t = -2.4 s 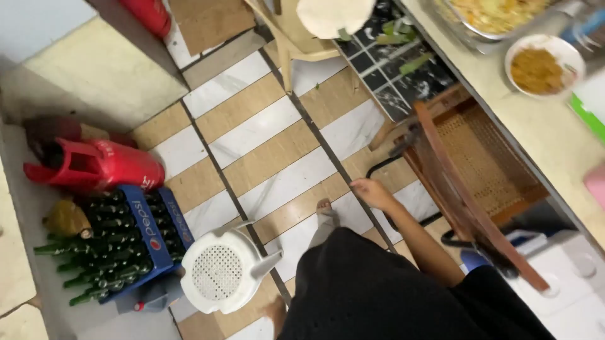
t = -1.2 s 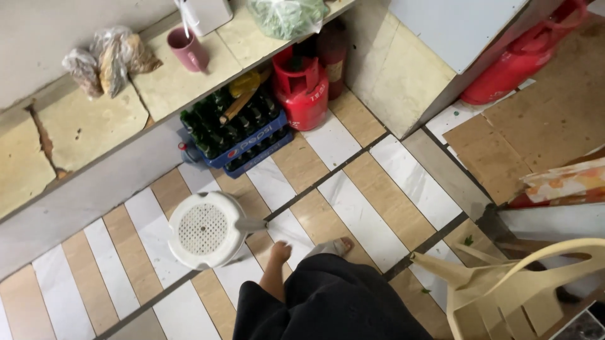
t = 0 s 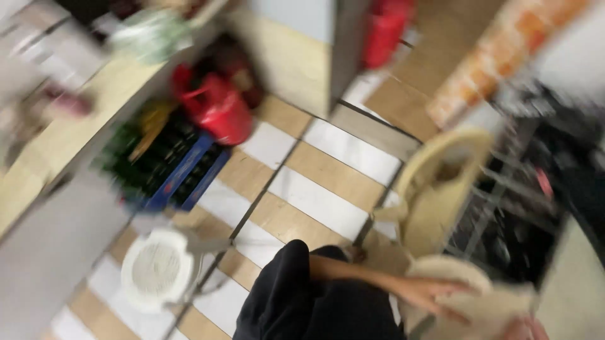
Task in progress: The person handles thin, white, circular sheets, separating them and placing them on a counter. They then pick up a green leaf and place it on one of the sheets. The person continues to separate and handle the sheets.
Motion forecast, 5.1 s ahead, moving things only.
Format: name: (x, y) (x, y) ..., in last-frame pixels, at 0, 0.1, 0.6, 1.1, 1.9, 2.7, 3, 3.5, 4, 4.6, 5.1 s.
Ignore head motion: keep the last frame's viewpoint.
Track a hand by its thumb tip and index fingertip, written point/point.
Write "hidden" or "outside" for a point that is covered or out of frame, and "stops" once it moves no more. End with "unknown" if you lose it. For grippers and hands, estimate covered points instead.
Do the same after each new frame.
thin white wrapper sheet: (492, 310) (475, 303) (524, 330) (532, 336) outside (540, 315) (535, 328) (521, 329) (517, 332) (536, 324) (509, 324)
left hand: (452, 314)/(476, 292) (468, 321)/(476, 306) (509, 282)/(521, 322) outside/(523, 324) (523, 331)/(528, 336) (538, 321)/(530, 320) (528, 325)/(495, 311) (514, 311)/(527, 306) (522, 291)/(522, 295) (528, 311)/(546, 301) (524, 272)/(518, 272)

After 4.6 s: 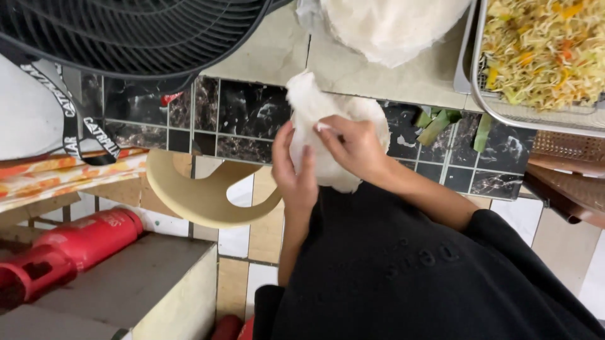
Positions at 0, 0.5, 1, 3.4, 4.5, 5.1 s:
thin white wrapper sheet: (320, 132) (331, 132) (315, 133) (396, 12) hidden hidden
thin white wrapper sheet: hidden hidden hidden (253, 171) (334, 136) (349, 137)
left hand: (309, 145)/(291, 128) (272, 140)/(275, 141) (290, 146)/(278, 131) (247, 180)/(243, 180) (328, 139)/(323, 130) (345, 154)/(331, 141)
right hand: (322, 128)/(316, 125) (400, 88)/(386, 94) (352, 128)/(353, 122) outside (388, 120)/(371, 127) (361, 145)/(361, 103)

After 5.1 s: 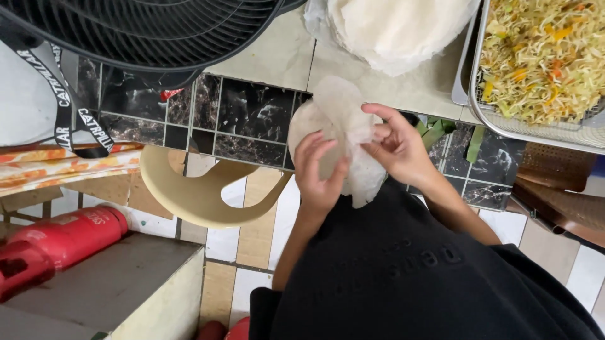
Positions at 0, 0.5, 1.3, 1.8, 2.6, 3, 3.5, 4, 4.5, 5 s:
thin white wrapper sheet: (350, 137) (349, 154) (342, 143) (353, 162) (362, 140) (363, 148) (373, 142) (377, 147) (371, 149) (370, 148)
left hand: (346, 154)/(332, 140) (311, 137)/(310, 134) (328, 146)/(322, 141) (346, 145)/(335, 148) (346, 151)/(338, 163) (338, 151)/(329, 156) outside/(437, 330) (375, 336)/(426, 331) (392, 325)/(423, 317) (388, 324)/(410, 319)
right hand: (361, 146)/(363, 105) (367, 149)/(362, 116) (375, 119)/(374, 122) (374, 130)/(367, 129) (375, 120)/(380, 120) (364, 125)/(371, 123) (373, 129)/(378, 128) (380, 136)/(385, 139) (374, 137)/(378, 138) (374, 137)/(377, 139)

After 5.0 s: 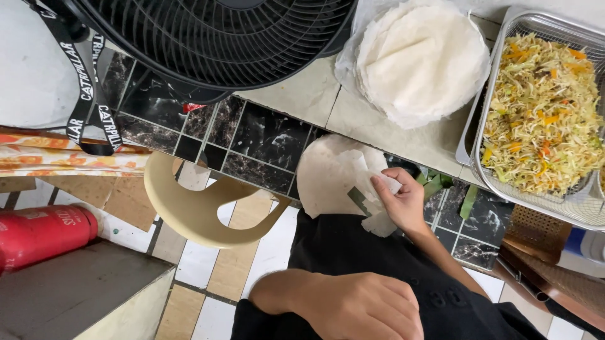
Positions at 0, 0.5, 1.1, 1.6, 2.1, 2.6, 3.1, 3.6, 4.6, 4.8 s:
thin white wrapper sheet: (372, 187) (374, 189) (401, 183) (372, 189) (368, 178) (354, 178) (353, 179) (345, 187) (353, 164) (349, 166)
left hand: outside outside (364, 228)/(352, 177) (368, 185)/(358, 183) (358, 183)/(352, 186) (342, 176)/(333, 155) (329, 172)/(317, 193) (341, 182)/(327, 202) (332, 175)/(309, 151) (367, 191)/(333, 149)
right hand: (376, 177)/(379, 179) (378, 178)/(381, 182) (423, 183)/(427, 177) (395, 177)/(395, 179) (359, 183)/(370, 163) (364, 175)/(362, 175) (392, 166)/(386, 166) (354, 166)/(358, 163) (371, 160)/(368, 158) (349, 178)/(347, 173)

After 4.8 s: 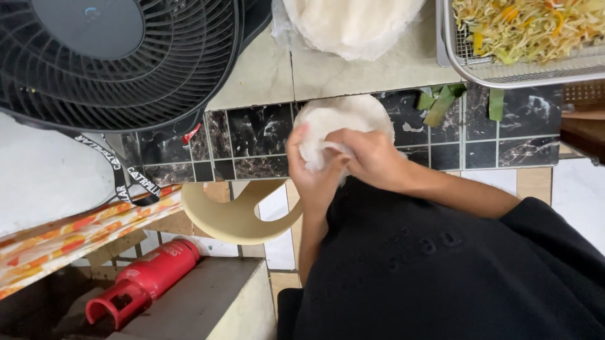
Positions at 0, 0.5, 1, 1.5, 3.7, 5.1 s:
thin white wrapper sheet: (326, 137) (343, 140) (334, 130) (348, 127) (278, 191) hidden
left hand: (352, 155)/(305, 127) (314, 144)/(287, 136) (340, 146)/(339, 151) (295, 160)/(282, 162) (269, 188)/(279, 195) (333, 157)/(302, 144)
right hand: (331, 149)/(330, 143) (382, 97)/(374, 97) (339, 143)/(342, 111) (412, 64)/(404, 82) outside unknown

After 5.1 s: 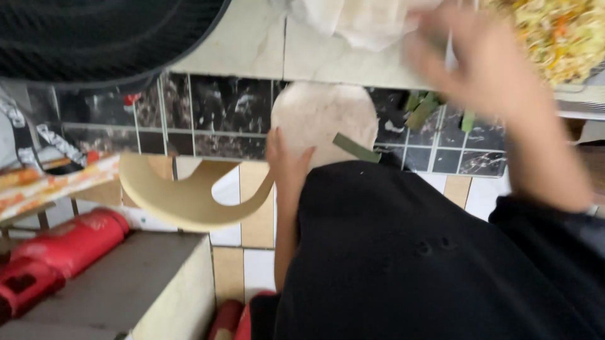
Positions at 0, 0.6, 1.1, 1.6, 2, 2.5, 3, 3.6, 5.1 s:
green leaf strip: (356, 148) (354, 143) (327, 129) (419, 110) (424, 111) (430, 114) stops
left hand: (310, 147)/(278, 128) (311, 141)/(270, 128) (347, 158)/(314, 127) (359, 166)/(345, 134) (355, 166)/(352, 144) (362, 154)/(351, 126) (368, 147)/(354, 125) (360, 145)/(360, 124) (363, 148)/(361, 145)

